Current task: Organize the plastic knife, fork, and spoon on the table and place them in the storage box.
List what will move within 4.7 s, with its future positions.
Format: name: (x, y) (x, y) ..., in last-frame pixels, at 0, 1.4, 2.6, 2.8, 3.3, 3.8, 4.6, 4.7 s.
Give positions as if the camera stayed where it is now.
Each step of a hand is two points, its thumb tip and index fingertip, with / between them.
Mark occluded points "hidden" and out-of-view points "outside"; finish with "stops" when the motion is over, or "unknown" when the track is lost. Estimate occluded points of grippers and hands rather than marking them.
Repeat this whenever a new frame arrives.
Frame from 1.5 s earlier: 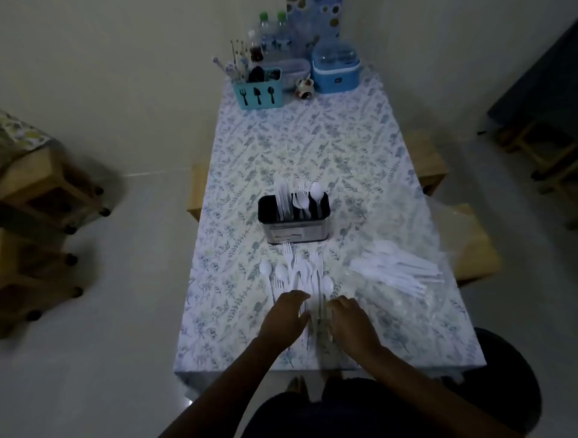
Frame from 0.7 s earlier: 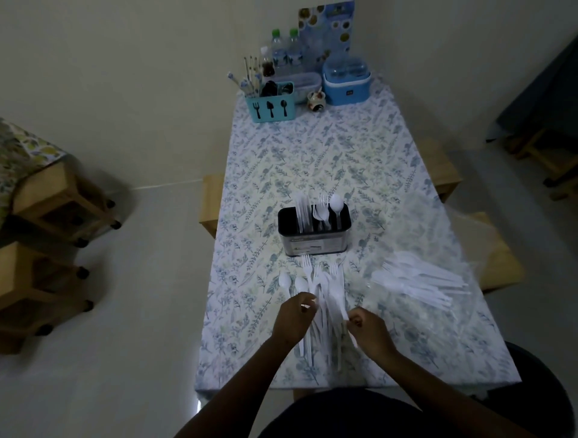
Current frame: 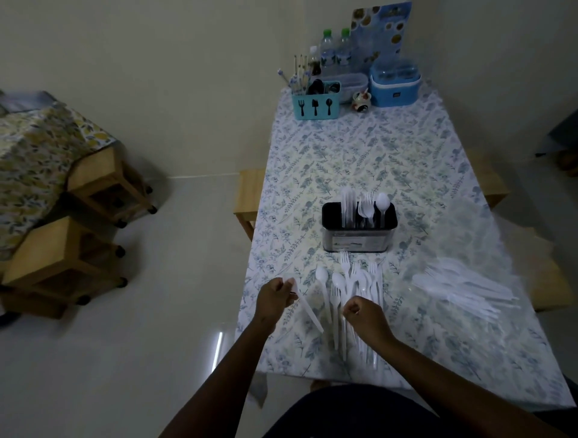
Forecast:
bunch of white plastic spoons: (307, 308) (300, 311) (295, 300) (297, 301) (314, 296) (324, 297) (327, 308) (326, 308)
left hand: (291, 279)/(290, 293) (286, 281)/(288, 291) (282, 281)/(284, 278) (282, 281)/(286, 279) (298, 271)/(303, 278) (309, 281)/(311, 285) (301, 286)/(306, 290) (299, 285)/(304, 291)
right hand: (345, 309)/(346, 314) (344, 306)/(349, 309) (330, 301)/(327, 289) (325, 296)/(324, 302) (323, 303)/(320, 305) (334, 302)/(332, 297) (374, 310)/(374, 312) (383, 319)/(382, 313)

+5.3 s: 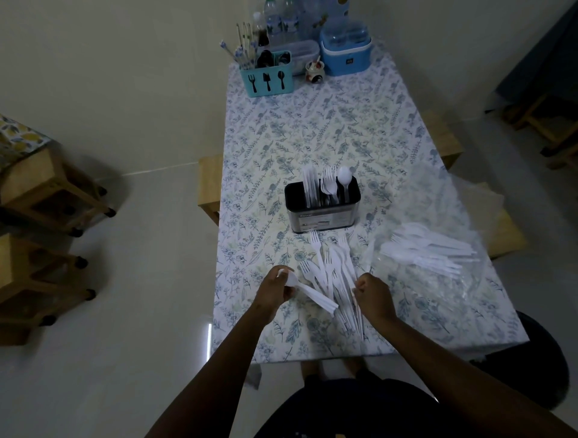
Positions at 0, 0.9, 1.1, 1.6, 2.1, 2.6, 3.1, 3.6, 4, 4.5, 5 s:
bunch of white plastic spoons: (312, 294) (319, 285) (318, 284) (320, 280) (331, 239) (350, 178) (347, 190) (346, 181) stops
left hand: (286, 269)/(293, 276) (293, 260)/(303, 267) (288, 259)/(302, 264) (297, 260)/(303, 264) (315, 218)/(317, 221) (341, 161)/(343, 169) (341, 189)/(348, 195) (337, 197)/(337, 185) (317, 257)/(320, 252) (309, 277)/(310, 274) (313, 275)/(314, 273)
right hand: (356, 290)/(359, 292) (340, 294)/(337, 291) (338, 292)/(334, 290) (337, 286)/(329, 294) (352, 263)/(346, 263) (362, 269)/(360, 275) (367, 271)/(366, 277) (366, 276)/(364, 279) (361, 287)/(358, 286) (353, 285)/(360, 282) (353, 284)/(361, 283)

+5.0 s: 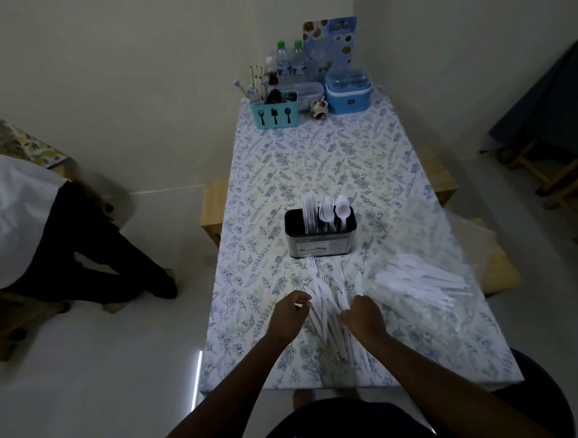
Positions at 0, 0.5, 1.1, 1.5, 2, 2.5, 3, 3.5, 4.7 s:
bunch of white plastic forks: (342, 284) (329, 300) (306, 308) (289, 310) (278, 320) (277, 323) (277, 325) (279, 326) (289, 310)
left hand: (307, 300)/(309, 298) (311, 292)/(308, 290) (296, 294)/(297, 303) (268, 294)/(273, 291) (255, 304)/(260, 303) (254, 307)/(256, 303) (253, 311)/(256, 305) (256, 310)/(258, 305) (264, 292)/(268, 291)
right hand: (347, 311)/(355, 311) (346, 326)/(354, 329) (327, 324)/(336, 329) (319, 325)/(323, 323) (313, 333)/(318, 326) (316, 338)/(319, 326) (321, 336)/(321, 328) (325, 342)/(323, 340) (322, 299)/(323, 298)

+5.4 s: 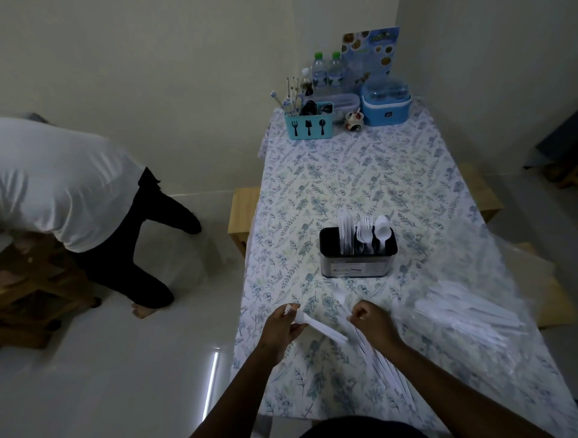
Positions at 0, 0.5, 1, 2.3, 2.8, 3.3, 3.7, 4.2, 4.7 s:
bunch of white plastic forks: (320, 327) (332, 319) (339, 328) (340, 343) (345, 338) (330, 332) (318, 330) (328, 339) (344, 344)
left hand: (295, 309)/(301, 306) (304, 300)/(314, 301) (317, 311)/(324, 309) (316, 321)/(320, 320) (318, 314)/(330, 319) (305, 316)/(309, 317) (290, 315)/(294, 316) (303, 315)/(310, 318) (314, 312)/(323, 316)
right hand: (348, 318)/(355, 319) (348, 321)/(349, 326) (351, 327)/(358, 334) (379, 339)/(379, 346) (364, 342)/(363, 346) (371, 339)/(377, 352) (360, 361)/(368, 355) (367, 337)/(365, 339) (366, 330)/(362, 336)

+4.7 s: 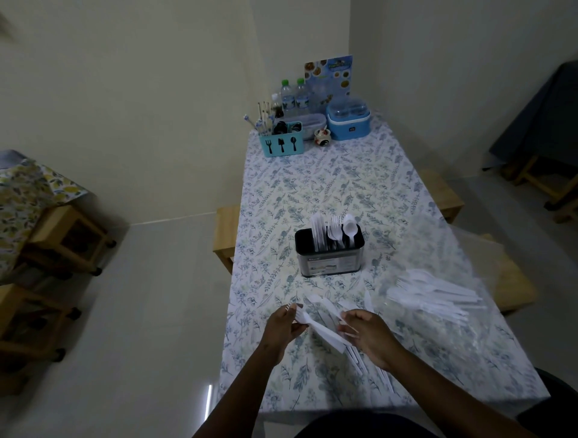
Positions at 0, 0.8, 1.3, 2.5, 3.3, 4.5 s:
bunch of white plastic forks: (322, 331) (320, 322) (321, 320) (335, 229) stops
left hand: (294, 306)/(303, 309) (284, 301)/(301, 306) (302, 306)/(307, 304) (323, 206)/(322, 216) (330, 247)/(330, 230) (319, 328)/(318, 324)
right hand: (341, 316)/(338, 322) (334, 328)/(339, 334) (335, 322)/(330, 321) (356, 291)/(352, 293) (378, 315)/(375, 312) (372, 349)/(366, 344)

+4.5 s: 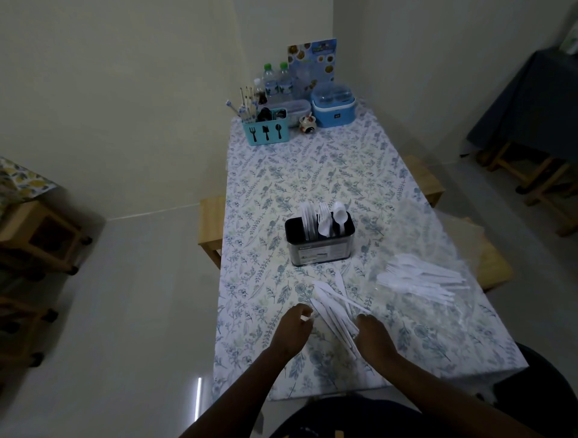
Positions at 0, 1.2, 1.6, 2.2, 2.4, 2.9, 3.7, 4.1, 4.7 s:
bunch of white plastic knives: (336, 317) (322, 319) (321, 310) (317, 317) (313, 319) (309, 327) (311, 310) (312, 311) (310, 305)
left hand: (312, 316)/(311, 313) (293, 299)/(299, 304) (298, 294)/(305, 299) (287, 296)/(293, 299) (282, 298)/(290, 303) (278, 304)/(284, 307) (290, 296)/(297, 299) (303, 291)/(305, 295) (298, 287)/(297, 295)
right hand: (365, 333)/(358, 329) (356, 314)/(351, 314) (340, 328)/(341, 326) (339, 317)/(345, 323) (337, 339)/(352, 317) (347, 330)/(344, 321) (324, 329)/(323, 325) (325, 331)/(325, 327) (320, 313)/(322, 318)

